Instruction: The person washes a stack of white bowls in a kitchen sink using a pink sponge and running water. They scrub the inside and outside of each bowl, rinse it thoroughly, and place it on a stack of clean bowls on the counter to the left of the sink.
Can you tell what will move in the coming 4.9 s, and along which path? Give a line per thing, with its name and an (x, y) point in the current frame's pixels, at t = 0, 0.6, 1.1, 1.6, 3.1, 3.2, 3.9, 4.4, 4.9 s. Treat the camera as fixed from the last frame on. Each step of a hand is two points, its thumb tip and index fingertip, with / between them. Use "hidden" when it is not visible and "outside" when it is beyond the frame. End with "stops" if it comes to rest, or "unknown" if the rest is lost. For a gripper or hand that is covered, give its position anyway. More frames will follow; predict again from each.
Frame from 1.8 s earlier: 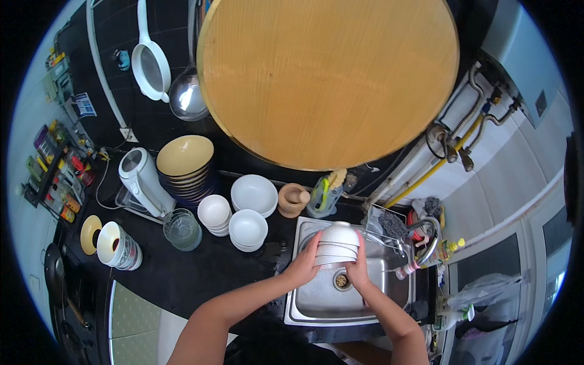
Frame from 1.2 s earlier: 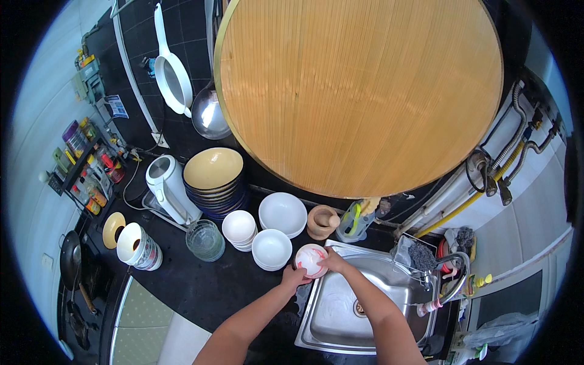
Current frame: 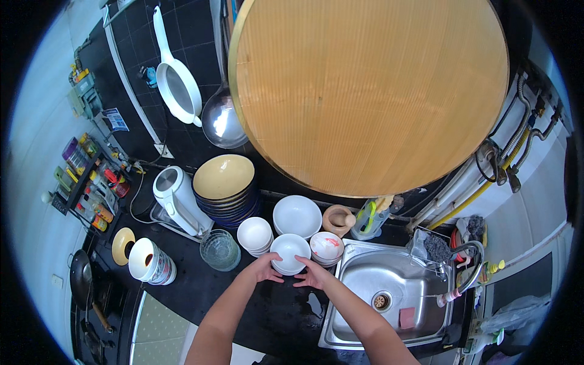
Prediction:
stack of white bowls with red decoration: (290, 254) (316, 288) (417, 288) (446, 292) (298, 282) (296, 280) (294, 255) stops
left hand: (281, 258)/(282, 256) (303, 309)/(295, 268) (381, 310)/(398, 257) (403, 301)/(429, 267) (289, 291)/(284, 266) (287, 287)/(285, 264) (281, 250)/(280, 254) (261, 242)/(249, 243) (260, 257)/(258, 247)
right hand: (297, 258)/(297, 258) (320, 306)/(337, 274) (395, 294)/(434, 256) (422, 286)/(464, 251) (306, 291)/(305, 278) (304, 289)/(302, 277) (310, 255)/(308, 261) (279, 273)/(280, 276) (264, 255)/(270, 252)

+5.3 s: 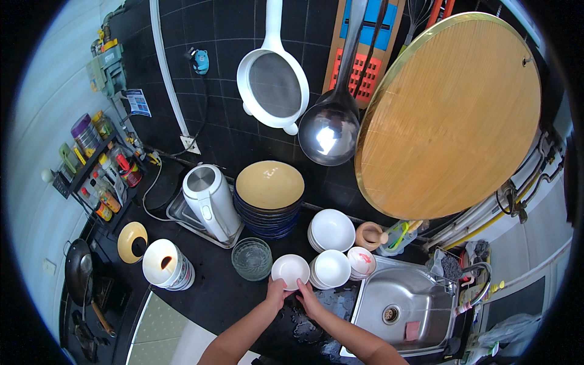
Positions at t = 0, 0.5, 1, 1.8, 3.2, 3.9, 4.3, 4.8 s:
stack of small white cartoon bowls: (290, 273) (288, 276) (311, 314) (464, 303) (297, 304) (292, 275) (294, 257) (298, 248)
left hand: (285, 283)/(281, 270) (280, 285)/(282, 276) (298, 329)/(290, 299) (429, 316)/(454, 264) (288, 314)/(280, 290) (289, 285)/(291, 276) (294, 269)/(293, 260) (298, 255)/(295, 251)
right hand: (299, 279)/(301, 274) (292, 288)/(292, 278) (311, 331)/(327, 302) (427, 310)/(467, 276) (302, 314)/(312, 287) (295, 294)/(303, 281) (307, 297)/(317, 286) (312, 298)/(317, 286)

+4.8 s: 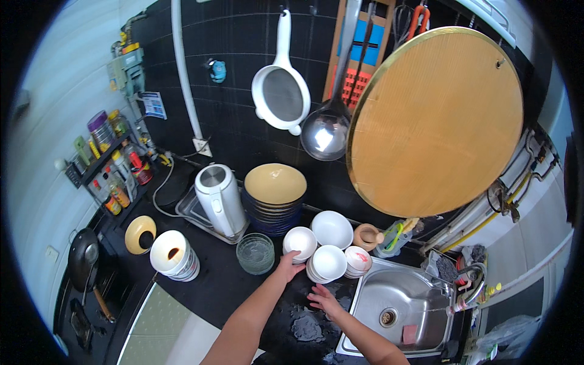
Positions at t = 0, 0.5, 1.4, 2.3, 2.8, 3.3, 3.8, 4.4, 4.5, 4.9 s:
stack of large white patterned bowls: (179, 261) (179, 261) (187, 268) (375, 327) (387, 318) (382, 302) stops
large white bowl: (170, 251) (170, 251) (177, 260) (385, 323) (393, 313) (387, 298) stops
left hand: (299, 253)/(297, 251) (209, 295)/(217, 296) (160, 265)/(181, 261) (345, 315)/(359, 311) (364, 306)/(372, 306) (359, 290)/(366, 291) (358, 288)/(359, 289) (373, 308)/(367, 305) (375, 309)/(367, 304) (379, 314)/(374, 307)
right hand: (311, 295)/(316, 285) (259, 293)/(258, 288) (208, 250)/(201, 257) (396, 319)/(374, 317) (403, 314)/(385, 314) (397, 301)/(380, 299) (394, 307)/(395, 302) (403, 325)/(408, 317) (405, 323)/(411, 314) (407, 328)/(414, 317)

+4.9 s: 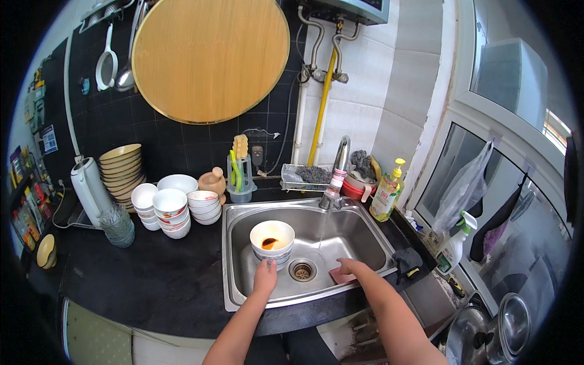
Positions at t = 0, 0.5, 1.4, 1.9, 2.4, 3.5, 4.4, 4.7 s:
large white bowl: (272, 237) (272, 237) (272, 237) (272, 237) (272, 237) (268, 233) (303, 232) (303, 240)
pink sponge: (341, 276) (337, 281) (316, 238) (330, 233) (327, 233) (324, 236) hidden hidden
left hand: (274, 261)/(268, 260) (276, 267)/(273, 266) (263, 263)/(265, 265) (254, 256)/(257, 263) (267, 249)/(272, 257) (247, 242)/(243, 247) (280, 236)/(277, 242) (291, 238)/(296, 243)
right hand: (338, 274)/(340, 260) (332, 285)/(333, 281) (323, 227)/(309, 229) (319, 226)/(318, 235) (316, 228)/(317, 238) (312, 231)/(312, 241) (315, 236)/(315, 229) (317, 243)/(314, 240)

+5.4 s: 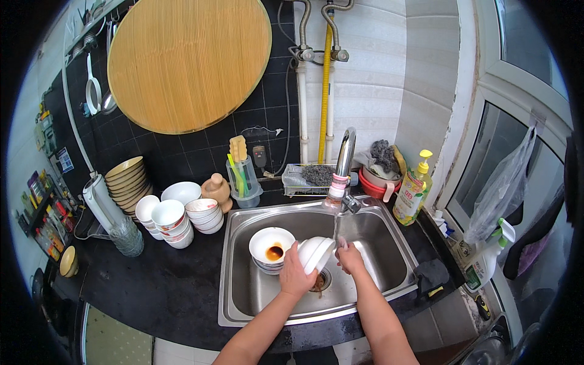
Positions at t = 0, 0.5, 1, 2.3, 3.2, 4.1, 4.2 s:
large white bowl: (315, 255) (324, 249) (323, 250) (322, 248) (331, 260) (337, 259) (337, 258)
pink sponge: (341, 246) (320, 254) (321, 268) (333, 264) (342, 252) (319, 241) (317, 242)
left hand: (313, 267)/(296, 242) (310, 249)/(304, 246) (305, 246)/(306, 244) (315, 257)/(303, 238) (320, 266)/(313, 253) (318, 252)/(321, 255) (315, 251)/(319, 254)
right hand: (340, 250)/(344, 248) (325, 256)/(328, 249) (322, 274)/(323, 270) (328, 266)/(329, 273) (336, 255)/(346, 252) (318, 255)/(323, 239) (318, 259)/(320, 245)

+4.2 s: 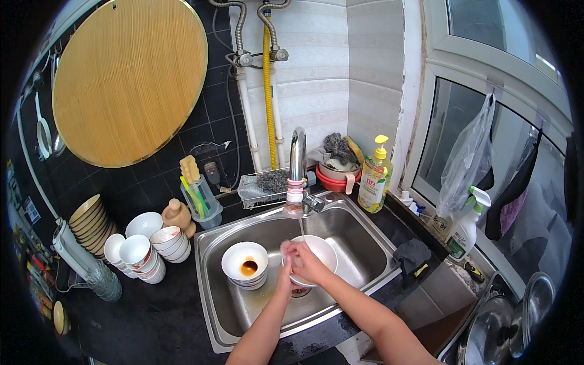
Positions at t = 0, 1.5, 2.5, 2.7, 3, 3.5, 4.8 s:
large white bowl: (312, 260) (303, 258) (289, 256) (291, 261) (300, 254) (289, 254) (288, 249)
pink sponge: (288, 249) (323, 242) (293, 245) (287, 242) (286, 241) (283, 239) (300, 234)
left hand: (288, 258)/(294, 259) (274, 256)/(290, 262) (296, 263)/(290, 252) (302, 269)/(300, 259) (296, 263)/(292, 251) (272, 248)/(278, 241) (285, 255)/(282, 243)
right hand: (293, 266)/(291, 251) (307, 242)/(307, 247) (296, 258)/(294, 249) (293, 257)/(288, 247) (316, 233)/(308, 237) (286, 262)/(281, 245) (300, 249)/(298, 237)

